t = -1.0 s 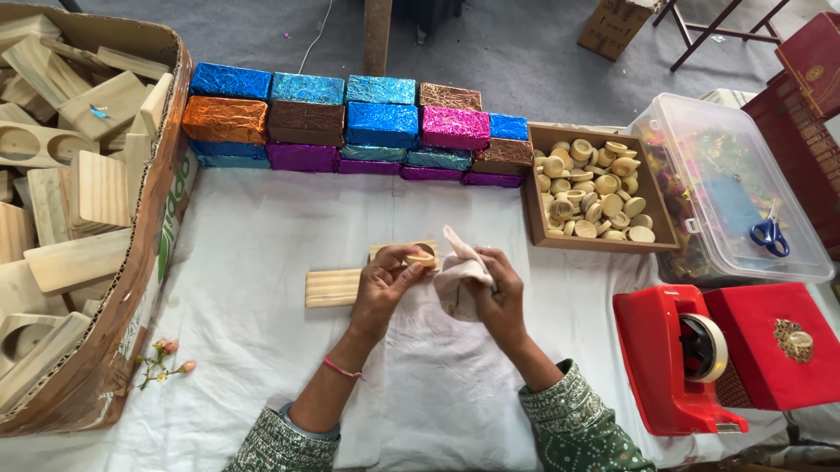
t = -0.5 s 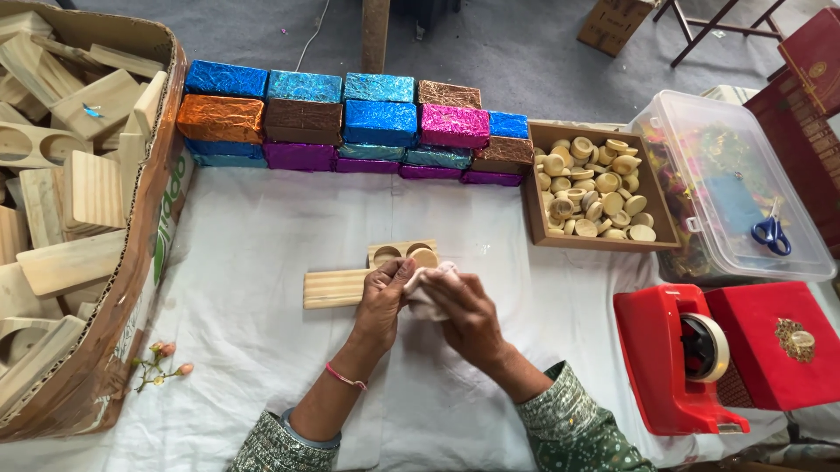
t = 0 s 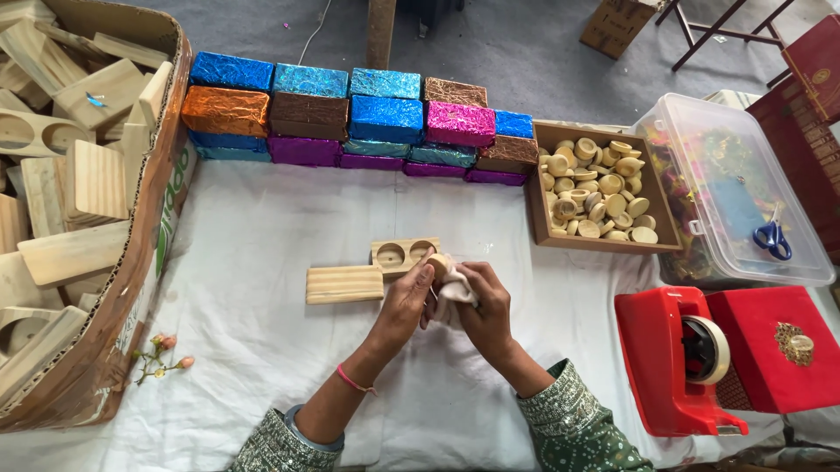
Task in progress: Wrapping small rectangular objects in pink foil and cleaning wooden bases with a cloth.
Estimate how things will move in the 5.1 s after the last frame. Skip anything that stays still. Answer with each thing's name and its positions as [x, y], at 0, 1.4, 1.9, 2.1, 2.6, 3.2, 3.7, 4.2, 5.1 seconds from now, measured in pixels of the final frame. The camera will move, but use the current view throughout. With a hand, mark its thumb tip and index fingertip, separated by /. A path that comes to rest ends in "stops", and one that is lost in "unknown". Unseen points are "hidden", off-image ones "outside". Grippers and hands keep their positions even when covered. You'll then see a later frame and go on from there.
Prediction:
white cloth: [450, 291] [466, 269] [464, 272] [462, 271] [454, 270] [446, 269] [467, 288] [434, 284] [437, 308]
small round wooden cup: [436, 266] [386, 250] [391, 254] [390, 253] [385, 258] stops
left hand: [427, 267]/[438, 256] [382, 249]/[379, 235] [392, 249]/[389, 237] [389, 250]/[387, 237] [530, 239]/[533, 223] [596, 209]/[602, 198] [469, 233]/[462, 233] [419, 272]/[432, 265] [426, 279]/[438, 282]
right hand: [459, 290]/[454, 265] [478, 261]/[473, 245] [474, 262]/[469, 249] [471, 262]/[468, 249] [456, 274]/[464, 255] [445, 279]/[447, 264] [469, 268]/[464, 252] [437, 302]/[429, 275] [438, 311]/[433, 291]

